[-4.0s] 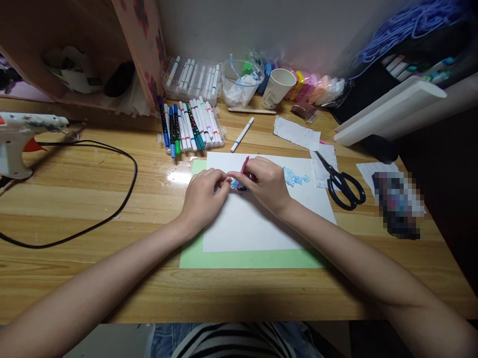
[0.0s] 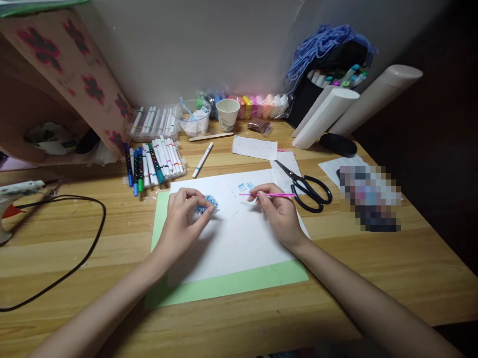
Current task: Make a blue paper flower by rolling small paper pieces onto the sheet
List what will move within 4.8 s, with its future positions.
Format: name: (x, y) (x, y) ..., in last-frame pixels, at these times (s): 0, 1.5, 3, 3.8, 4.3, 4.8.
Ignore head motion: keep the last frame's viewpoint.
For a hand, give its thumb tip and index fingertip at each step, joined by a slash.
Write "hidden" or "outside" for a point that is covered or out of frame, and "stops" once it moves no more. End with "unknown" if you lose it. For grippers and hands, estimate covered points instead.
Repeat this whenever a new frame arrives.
pink rolling stick: (270, 195) (232, 227) (216, 215) (218, 204) (267, 187) (266, 187)
small blue paper piece: (212, 203) (210, 216) (201, 219) (205, 214) hidden hidden
left hand: (211, 207)/(213, 210) (203, 210)/(206, 209) (181, 197)/(183, 204) (180, 197)/(183, 204) (192, 206)/(194, 206) (190, 206)/(196, 206)
right hand: (259, 192)/(251, 194) (224, 228)/(212, 226) (206, 214)/(217, 225) (210, 207)/(214, 213) (257, 183)/(248, 183) (256, 196)/(261, 200)

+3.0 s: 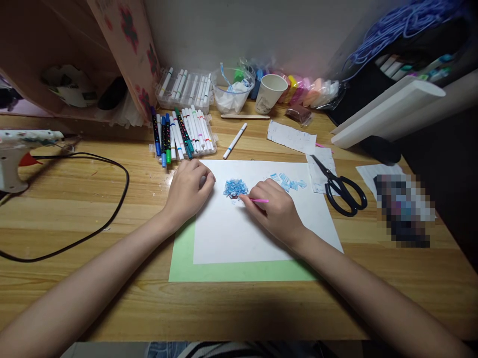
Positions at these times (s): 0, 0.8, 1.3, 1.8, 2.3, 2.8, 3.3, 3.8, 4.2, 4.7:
pink rolling stick: (253, 200) (257, 188) (318, 179) (307, 180) (301, 193) (289, 203) (292, 202) (292, 203) (296, 205) (294, 209)
small blue paper piece: hidden hidden hidden (290, 185) (271, 201) (257, 205) (260, 207) (261, 208) (265, 208) (260, 208)
small blue paper piece: hidden hidden hidden hidden (269, 200) (255, 204) (259, 207) stops
left hand: (212, 175)/(212, 183) (211, 175)/(212, 183) (227, 186)/(227, 187) (225, 186)/(230, 187) (244, 202)/(247, 202) (253, 202)/(248, 208) (255, 204)/(253, 210) (256, 206)/(252, 211) (261, 215)/(260, 214) (261, 215)/(257, 214)
right hand: (243, 196)/(252, 210) (247, 190)/(250, 198) (307, 173)/(293, 171) (292, 187)/(299, 192) (278, 197)/(294, 200) (266, 211)/(282, 211) (269, 208)/(285, 211) (269, 209)/(285, 211) (268, 209)/(286, 214) (266, 216)/(282, 221)

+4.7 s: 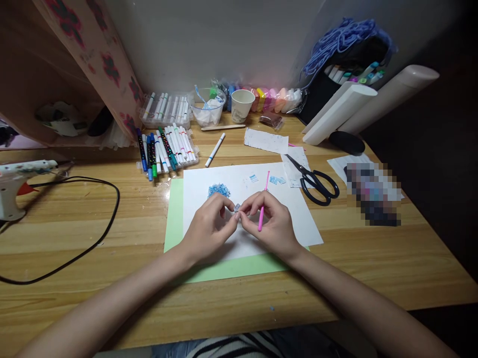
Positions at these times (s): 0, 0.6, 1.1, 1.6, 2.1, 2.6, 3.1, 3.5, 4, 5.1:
pink rolling stick: (263, 205) (267, 199) (288, 177) (274, 200) (251, 215) (237, 216) (237, 211) (240, 211) (238, 212) (225, 202)
small blue paper piece: (236, 208) (232, 207) (215, 214) (217, 209) (217, 205) (215, 204) (216, 205) (217, 205) (216, 204) (210, 203)
small blue paper piece: (238, 207) (241, 203) (265, 194) stops
left hand: (237, 214)/(235, 214) (227, 209)/(228, 211) (209, 213)/(212, 215) (211, 209)/(218, 206) (210, 205)/(217, 201) (210, 203)/(215, 201) (211, 204)/(213, 208) (210, 204)/(211, 206) (209, 203)/(210, 205) (188, 189)/(193, 196)
right hand: (241, 214)/(253, 216) (245, 207)/(259, 208) (274, 180)/(274, 176) (264, 193)/(251, 188) (245, 214)/(234, 210) (232, 217)/(225, 219) (232, 213)/(226, 216) (235, 212)/(229, 217) (232, 212)/(227, 215) (212, 204)/(216, 208)

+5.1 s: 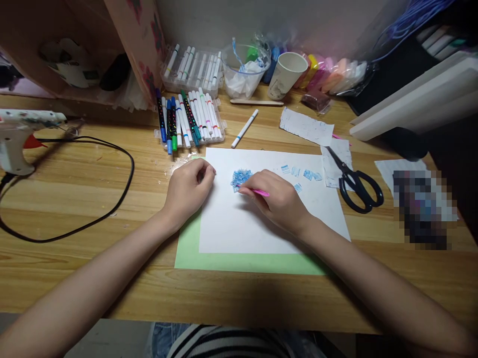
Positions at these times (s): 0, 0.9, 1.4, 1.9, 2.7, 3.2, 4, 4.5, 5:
pink rolling stick: (256, 191) (254, 183) (257, 180) (251, 176) (258, 163) (257, 172) (253, 175) (248, 161) (322, 159)
right hand: (241, 191)/(244, 196) (241, 183)/(244, 192) (244, 180)/(246, 188) (236, 175)/(250, 188) (243, 159)/(259, 180) (239, 173)/(251, 187) (240, 172)/(252, 188) (231, 165)/(250, 180) (307, 156)/(291, 157)

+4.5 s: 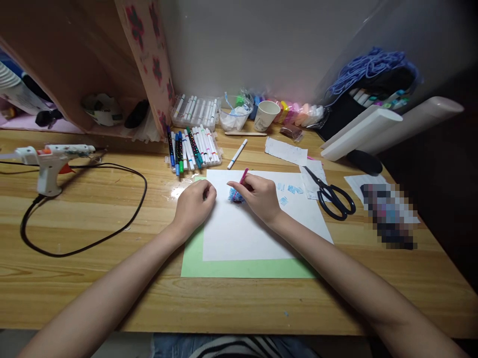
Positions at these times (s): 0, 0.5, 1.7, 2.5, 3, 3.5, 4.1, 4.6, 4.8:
pink rolling stick: (243, 179) (296, 176) (301, 191) (274, 207) (279, 210) (260, 214) stops
small blue paper piece: (284, 201) hidden (278, 205) (250, 221) (239, 205) stops
left hand: (212, 189)/(215, 196) (214, 189)/(215, 196) (238, 216)/(251, 193) (248, 218)/(244, 222) (230, 207)/(231, 210) (229, 204)/(230, 206) (229, 204)/(230, 205) (222, 196)/(224, 199) (229, 204)/(226, 206)
right hand: (229, 183)/(245, 194) (285, 174)/(275, 175) (283, 206)/(290, 208) (254, 217)/(266, 220) (273, 212)/(259, 209) (259, 215)/(252, 217) stops

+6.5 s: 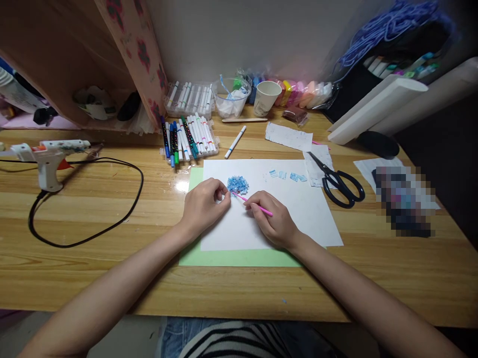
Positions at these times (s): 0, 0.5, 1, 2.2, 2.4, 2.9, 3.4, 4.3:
pink rolling stick: (255, 204) (253, 203) (246, 191) (245, 185) (246, 186) (243, 184) (236, 173) (245, 178)
left hand: (225, 194)/(225, 196) (227, 191)/(225, 194) (220, 185)/(224, 188) (229, 195)/(225, 194) stops
right hand: (254, 205)/(246, 209) (252, 204)/(245, 208) (239, 191)/(241, 198) (235, 186)/(237, 191) (235, 187)/(237, 191) (230, 186)/(237, 191) (222, 175)/(237, 185) (238, 177)/(236, 186)

